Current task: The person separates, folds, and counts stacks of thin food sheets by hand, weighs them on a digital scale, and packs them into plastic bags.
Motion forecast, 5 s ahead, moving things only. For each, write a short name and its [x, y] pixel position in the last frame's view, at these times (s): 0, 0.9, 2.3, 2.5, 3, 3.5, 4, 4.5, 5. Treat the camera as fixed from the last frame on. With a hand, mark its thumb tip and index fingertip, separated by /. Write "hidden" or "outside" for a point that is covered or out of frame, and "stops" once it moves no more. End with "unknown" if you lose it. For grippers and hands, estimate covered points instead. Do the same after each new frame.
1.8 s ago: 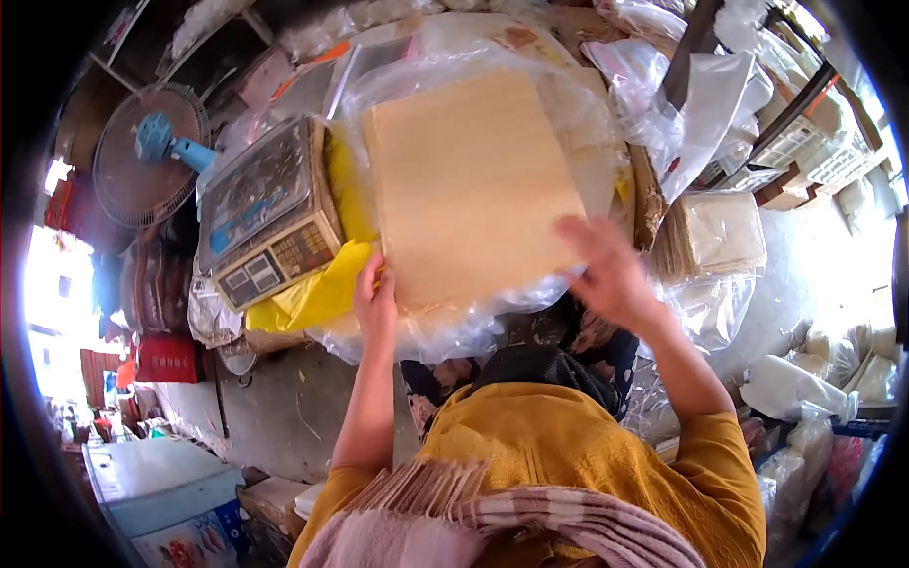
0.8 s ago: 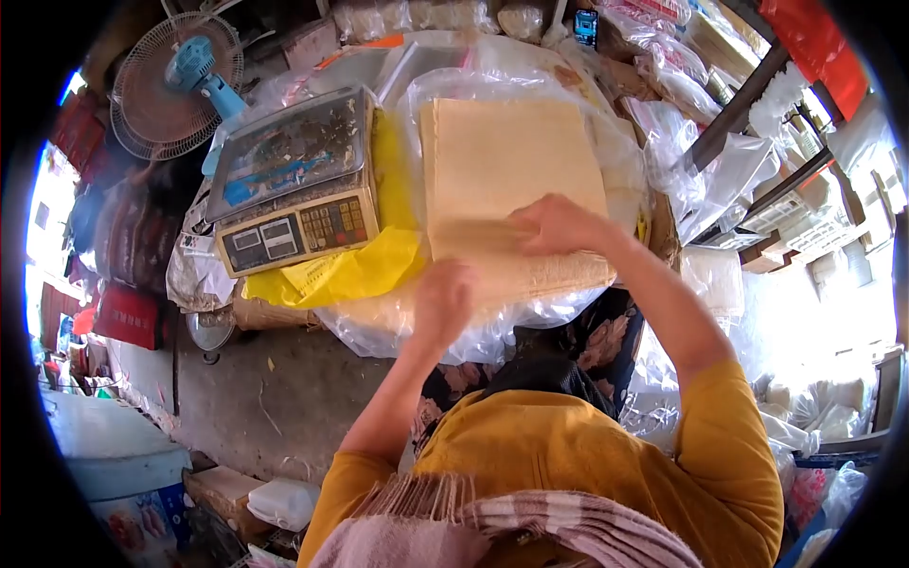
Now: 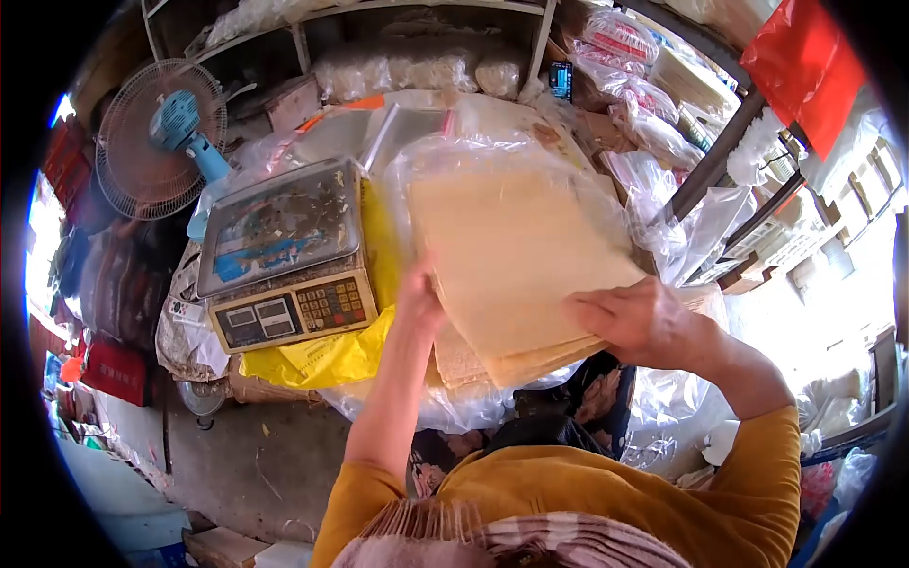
stack of tan food sheets: [518, 263] [289, 245] [323, 269] [445, 269] [519, 282] [532, 273] [532, 268] stops
left hand: [445, 259]/[461, 253] [256, 367]/[230, 355] [372, 345]/[369, 325] [355, 356]/[347, 328] [467, 348]/[450, 324] [488, 334]/[469, 309] [495, 326]/[481, 309] [487, 334]/[472, 311] [461, 350]/[449, 323]
right hand: [605, 312]/[575, 295] [397, 248]/[364, 251] [431, 251]/[422, 245] [554, 257]/[540, 243] [537, 307]/[544, 240] [500, 353]/[469, 290] [511, 340]/[471, 291] [513, 340]/[472, 293] [500, 344]/[468, 294]

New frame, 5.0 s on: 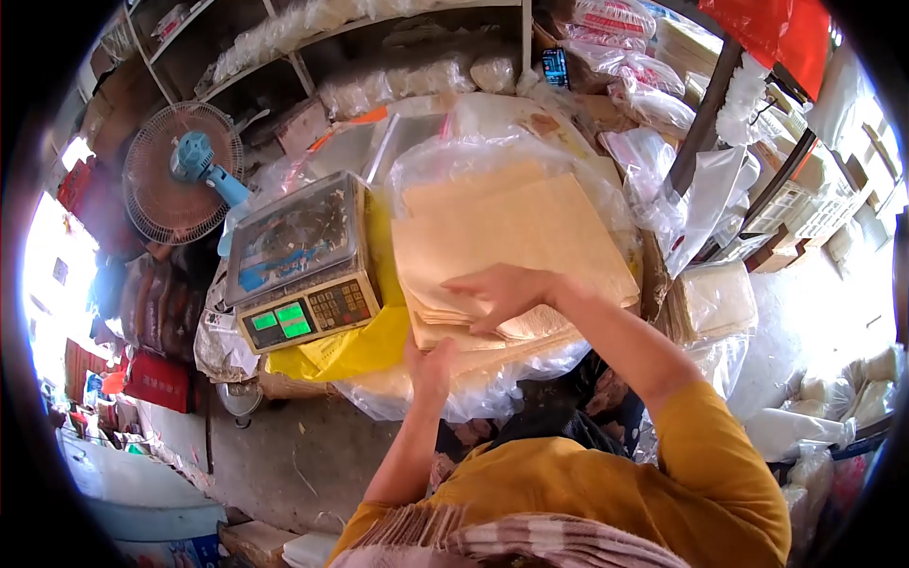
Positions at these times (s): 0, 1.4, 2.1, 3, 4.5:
stack of tan food sheets: [511, 253] [533, 113] [522, 256] [553, 199] [518, 244]
left hand: [447, 340]/[436, 315] [420, 336]/[384, 317] [420, 302]/[409, 279] [560, 288]/[528, 219] [410, 160]/[403, 160]
right hand: [478, 332]/[450, 286] [583, 176]/[593, 141] [619, 229]/[637, 194] [559, 226]/[570, 199] [547, 226]/[548, 222]

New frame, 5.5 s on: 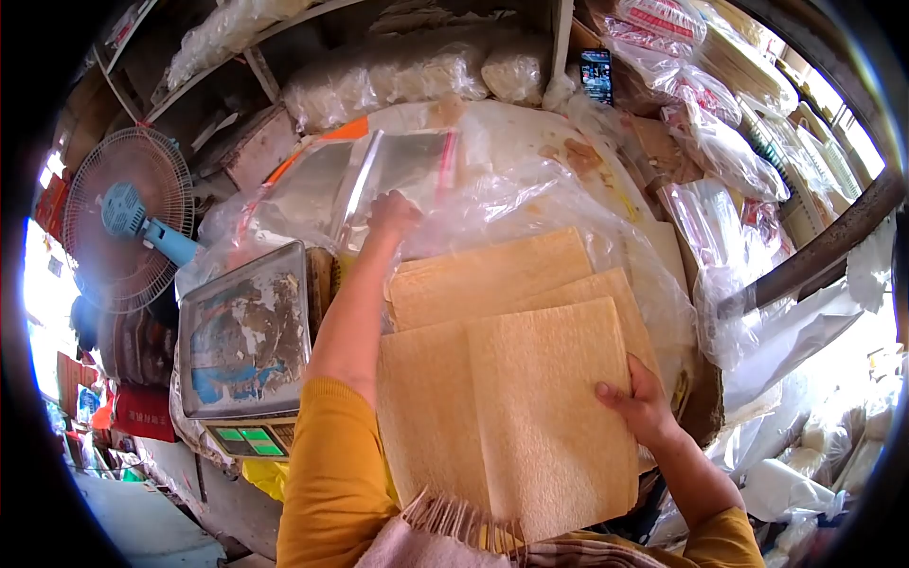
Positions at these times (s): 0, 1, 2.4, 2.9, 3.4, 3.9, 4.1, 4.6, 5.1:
stack of tan food sheets: hidden [551, 415] [577, 471] [577, 471] [577, 471] [576, 426] [574, 446] [650, 473] [647, 516]
clear plastic bag: [405, 173] [404, 175] [581, 467] [546, 523] [519, 490] [529, 438] [540, 475] [246, 403] [550, 373]
left hand: [408, 207]/[395, 205] [408, 206]/[401, 210] [536, 530]/[542, 547] outside/[553, 555] [444, 459]/[461, 441] [530, 439]/[528, 427] [538, 505]/[537, 479] [268, 428]/[198, 362] [559, 389]/[556, 379]

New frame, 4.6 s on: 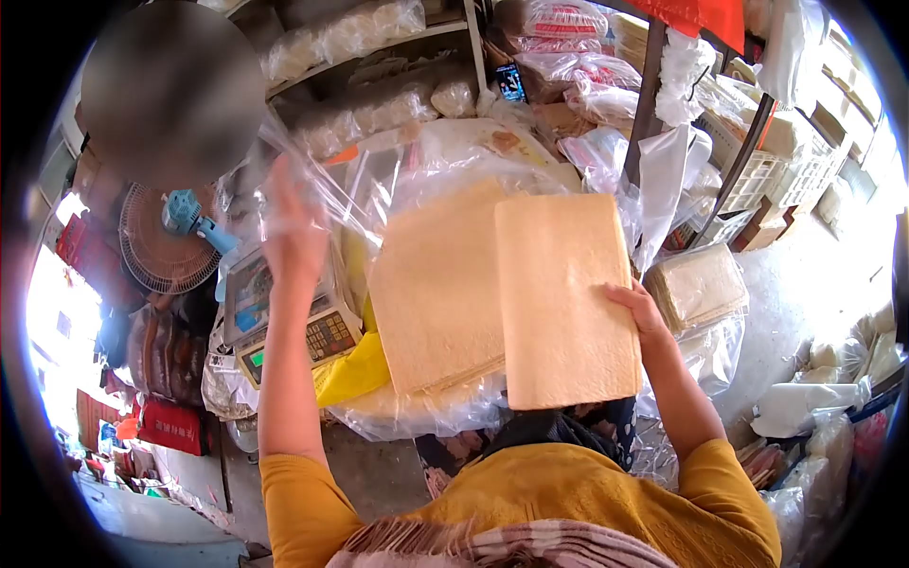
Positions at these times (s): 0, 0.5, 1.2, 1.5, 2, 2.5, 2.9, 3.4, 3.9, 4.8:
stack of tan food sheets: [567, 301] [571, 331] [532, 338] [529, 359] [519, 336] [504, 327] [519, 314] [515, 297] [525, 289] [469, 280]
stack of tan food sheets: [447, 305] [447, 305] [447, 305] [447, 305] [447, 305] [447, 305] [447, 305] [412, 320] [435, 304] [344, 177]
clear plastic bag: [313, 192] [472, 242] [508, 248] [518, 276] [504, 296] [497, 319] [506, 323] [506, 311] [528, 295] [479, 330]
left hand: [317, 207]/[300, 172] [480, 249]/[479, 246] [500, 260]/[497, 258] [512, 286]/[513, 272] [466, 379]/[470, 353] [491, 382]/[487, 364] [490, 392]/[497, 379] [403, 339]/[379, 324] [397, 297]/[396, 292] [204, 258]/[196, 225]
right hand: [605, 289]/[597, 276] [608, 317]/[603, 293] [561, 312]/[552, 300] [555, 322]/[547, 310] [552, 310]/[542, 303] [590, 331]/[569, 313] [573, 367]/[568, 354] [560, 344]/[556, 329] [561, 345]/[556, 335] [540, 222]/[558, 168]

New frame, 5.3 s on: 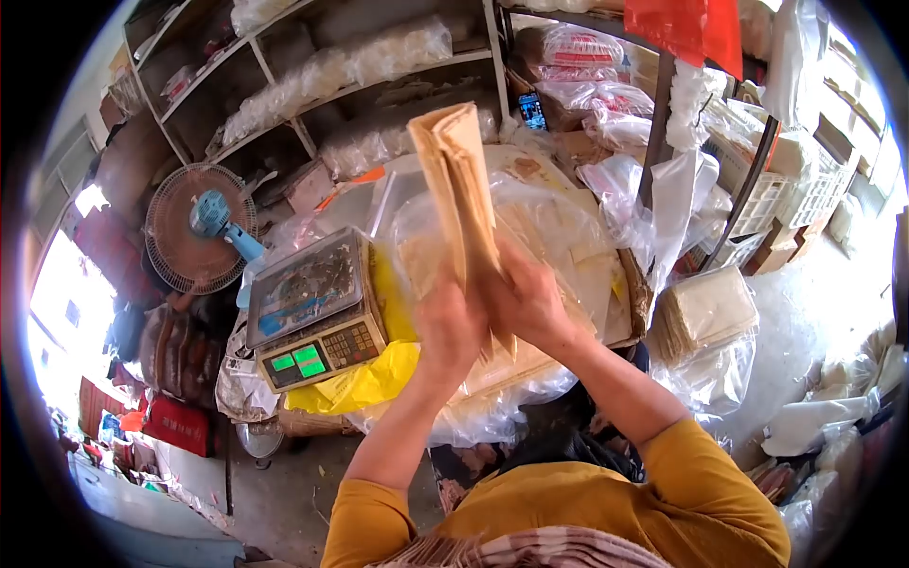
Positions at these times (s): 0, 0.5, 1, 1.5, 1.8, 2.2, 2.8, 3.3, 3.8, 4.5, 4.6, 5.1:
stack of tan food sheets: [462, 213] [484, 251] [526, 275] [647, 338] [592, 425] [554, 408] [521, 367] [534, 350] [504, 298] [513, 250] [510, 279] [499, 294]
clear plastic bag: [525, 312] [525, 312] [525, 312] [525, 312] [498, 329] [485, 343] [519, 323] [529, 322] [499, 292] [495, 269] [494, 299] [482, 321]
left hand: [481, 276]/[459, 239] [430, 264]/[378, 222] [495, 312]/[476, 275] [498, 391]/[488, 347] [482, 387]/[481, 375] [456, 354]/[456, 347] [491, 408]/[495, 395] [512, 389]/[490, 372] [531, 337]/[530, 331] [500, 368]/[508, 372] [503, 381]/[514, 388] [467, 391]/[470, 397]
right hand: [488, 278]/[486, 222] [526, 269]/[519, 236] [569, 256]/[560, 243] [678, 295]/[661, 278] [618, 387]/[593, 380] [570, 368]/[551, 363] [543, 326]/[533, 330] [579, 398]/[566, 387] [542, 344]/[534, 338] [514, 323]/[512, 318] [517, 344]/[515, 340] [519, 365]/[515, 361]

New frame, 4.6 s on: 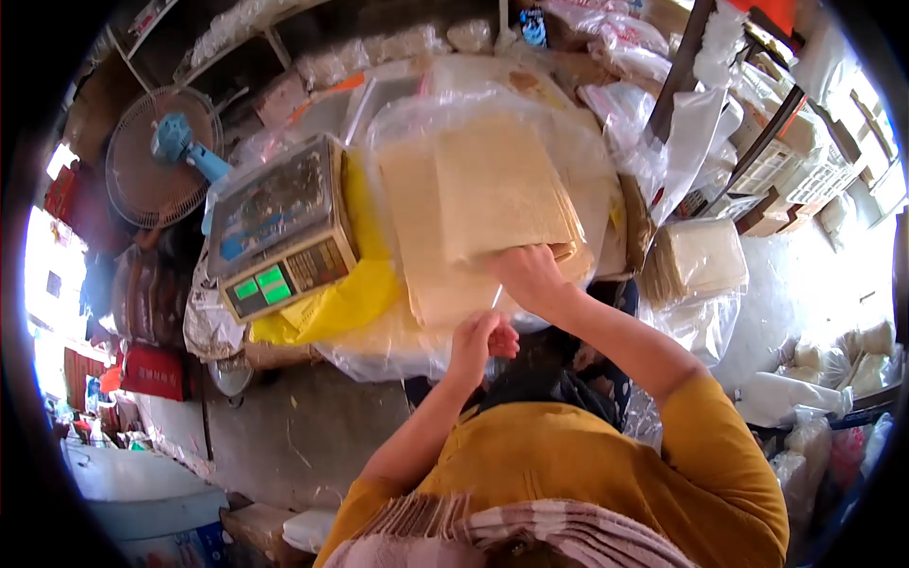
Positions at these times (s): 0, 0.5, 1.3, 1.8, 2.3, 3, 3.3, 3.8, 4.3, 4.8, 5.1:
stack of tan food sheets: [504, 192] [492, 207] [494, 211] [494, 211] [500, 213] [485, 210] [481, 199] [476, 195] [470, 199] [662, 246] [737, 331]
clear plastic bag: [500, 206] [490, 227] [491, 227] [495, 224] [502, 213] [488, 208] [483, 195] [479, 191] [472, 197] [665, 246] [737, 331]
left hand: [490, 308]/[502, 316] [449, 319]/[452, 325] [430, 300]/[443, 320] [417, 313]/[418, 304] [454, 299]/[453, 293] [427, 268]/[425, 281] [429, 268]/[424, 279] [428, 270]/[424, 280] [424, 268]/[429, 282] [562, 281]/[571, 286] [706, 354]/[677, 310]
right hand: [508, 267]/[506, 262] [510, 291]/[506, 286] [445, 326]/[453, 316] [686, 402]/[693, 395] [571, 322]/[553, 270] [543, 243]/[553, 242] [529, 239]/[545, 226] [538, 197]/[549, 186] [515, 202]/[517, 197] [698, 344]/[694, 302] [736, 396]/[734, 373]

